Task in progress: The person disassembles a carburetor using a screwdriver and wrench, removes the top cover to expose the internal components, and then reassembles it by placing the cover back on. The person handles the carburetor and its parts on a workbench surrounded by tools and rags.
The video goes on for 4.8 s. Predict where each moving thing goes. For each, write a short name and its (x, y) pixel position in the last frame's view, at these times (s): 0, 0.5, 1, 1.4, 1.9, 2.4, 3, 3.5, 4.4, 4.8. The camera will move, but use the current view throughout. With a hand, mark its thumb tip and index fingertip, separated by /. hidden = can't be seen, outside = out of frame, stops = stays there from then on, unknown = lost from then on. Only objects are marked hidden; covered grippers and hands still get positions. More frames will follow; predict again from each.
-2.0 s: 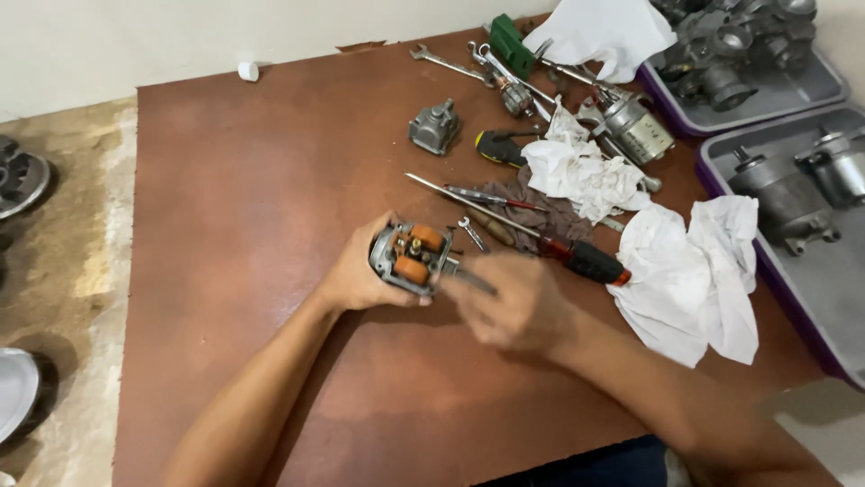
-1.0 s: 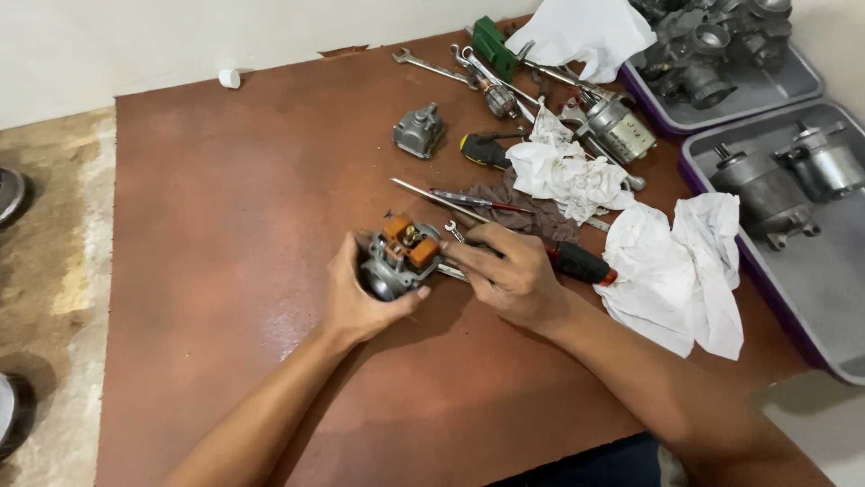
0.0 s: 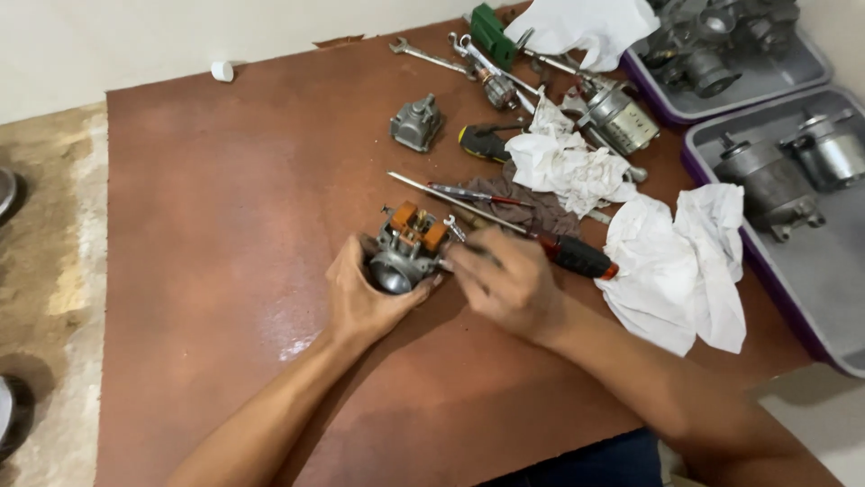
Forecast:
thin flat gray strip: (473, 249) (481, 246) (481, 246) (478, 252) (474, 266) (473, 259) (480, 240) (468, 267) (479, 268) (480, 268)
left hand: (435, 282)/(381, 256) (435, 285)/(381, 259) (434, 282)/(380, 255) (432, 281)/(378, 256) (430, 286)/(377, 260) (432, 284)/(379, 257) (432, 283)/(377, 261) (434, 284)/(378, 258) (429, 298)/(385, 255) (440, 311)/(375, 267)
right hand: (452, 261)/(448, 253) (458, 251)/(453, 246) (461, 248)/(456, 245) (456, 259)/(452, 250) (454, 252)/(451, 249) (452, 265)/(444, 261) (461, 245)/(453, 241) (445, 273)/(438, 268) (451, 252)/(441, 249) (458, 253)/(448, 250)

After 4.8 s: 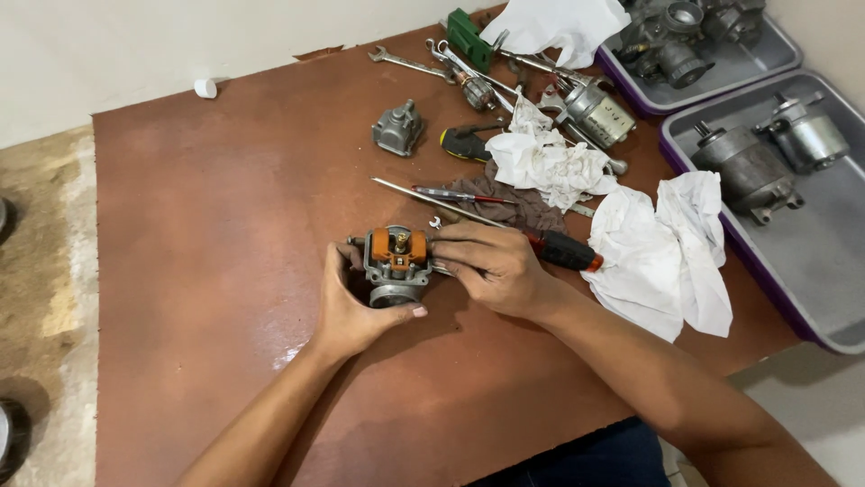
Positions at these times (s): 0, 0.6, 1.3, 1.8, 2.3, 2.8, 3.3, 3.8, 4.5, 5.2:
carburetor body with orange floats: (396, 266) (400, 263) (402, 259) (404, 259) (400, 265) (399, 253) (400, 247) (400, 245) stops
left hand: (429, 311)/(363, 270) (430, 308)/(356, 267) (450, 296)/(376, 272) (434, 300)/(361, 278) (417, 304)/(346, 272) (420, 297)/(346, 271) (419, 289)/(351, 272) (421, 283)/(357, 273) stops
right hand: (443, 253)/(432, 249) (445, 259)/(431, 255) (444, 264)/(434, 261) (443, 275)/(435, 270) (444, 265)/(431, 260) (447, 245)/(434, 245) (450, 240)/(438, 235) (447, 239)/(441, 235) (444, 242)/(434, 240) (441, 248)/(430, 245)

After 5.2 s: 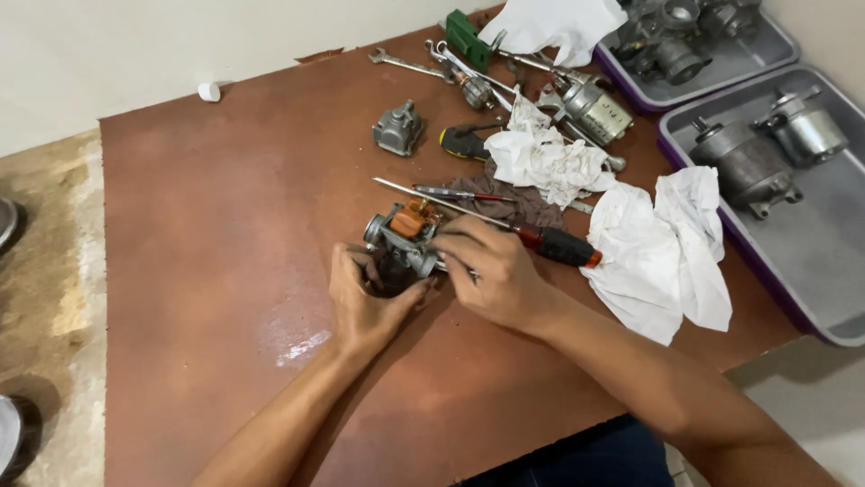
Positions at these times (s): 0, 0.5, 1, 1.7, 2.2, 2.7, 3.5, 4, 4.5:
carburetor body with orange floats: (403, 239) (404, 242) (404, 243) (404, 244) (408, 243) (417, 255) (384, 286) stops
thin flat gray strip: (454, 258) (430, 256) (421, 257) (418, 252) hidden hidden (488, 235) stops
left hand: (427, 280)/(372, 279) (432, 282)/(374, 282) (432, 285)/(384, 283) (430, 284)/(380, 282) (426, 281)/(367, 282) (420, 292)/(357, 279) (351, 273)/(345, 250) stops
right hand: (440, 246)/(429, 242) (435, 247)/(427, 244) (425, 244)/(417, 246) (434, 250)/(428, 256) (485, 218)/(483, 210) (444, 274)/(444, 205) (400, 327)/(409, 242) (402, 332)/(412, 244) (421, 336)/(414, 307)

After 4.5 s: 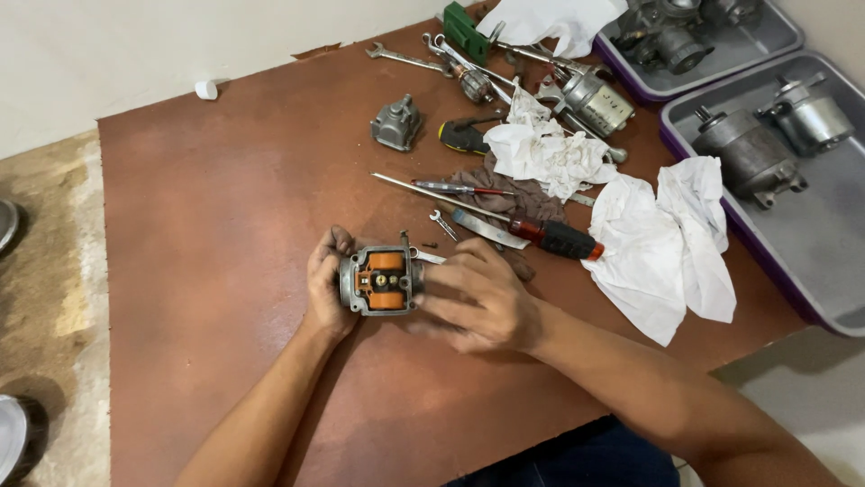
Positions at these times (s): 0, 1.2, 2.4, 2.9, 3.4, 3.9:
carburetor body with orange floats: (380, 281) (384, 268) (385, 260) (383, 260) (378, 266) (381, 267)
gray metal carburetor cover: (396, 123) (388, 121) (410, 189) (418, 210) (368, 256) (352, 267)
left hand: (348, 267)/(340, 248) (346, 257)/(343, 243) (348, 248)/(346, 235) stops
right hand: (423, 332)/(415, 303) (400, 138)/(404, 94) (443, 181)/(434, 134) (439, 223)/(441, 168) (403, 278)/(403, 213) (392, 287)/(384, 234)

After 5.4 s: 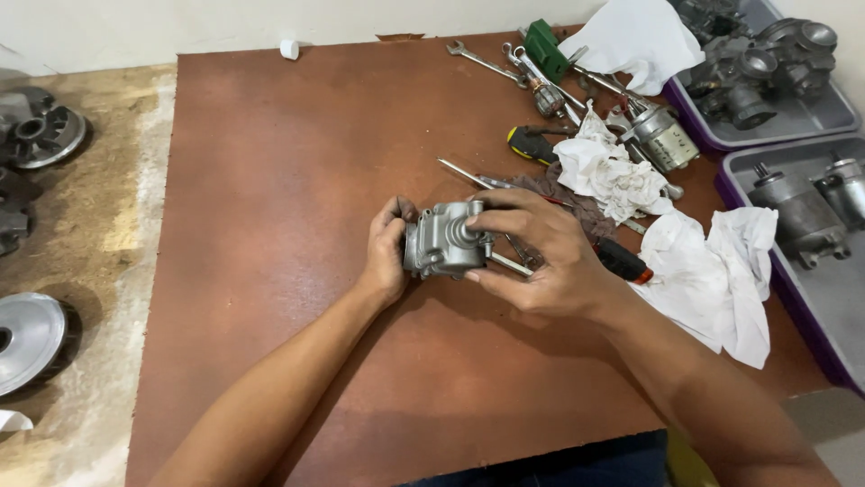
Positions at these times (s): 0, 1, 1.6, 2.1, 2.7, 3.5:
carburetor body with orange floats: (435, 253) (434, 249) (433, 248) (438, 245) (417, 237) (412, 233)
gray metal carburetor cover: (451, 237) (449, 229) (438, 224) (437, 213) (415, 201) (410, 193)
left hand: (411, 230)/(415, 221) (399, 221)/(411, 209) (401, 221)/(433, 193) (401, 206)/(434, 186) (367, 193)/(419, 184) (381, 191)/(420, 184)
right hand: (467, 270)/(468, 221) (490, 241)/(464, 210) (472, 229)/(456, 206) (492, 203)/(457, 199) (448, 202)/(424, 174) (449, 202)/(427, 160)

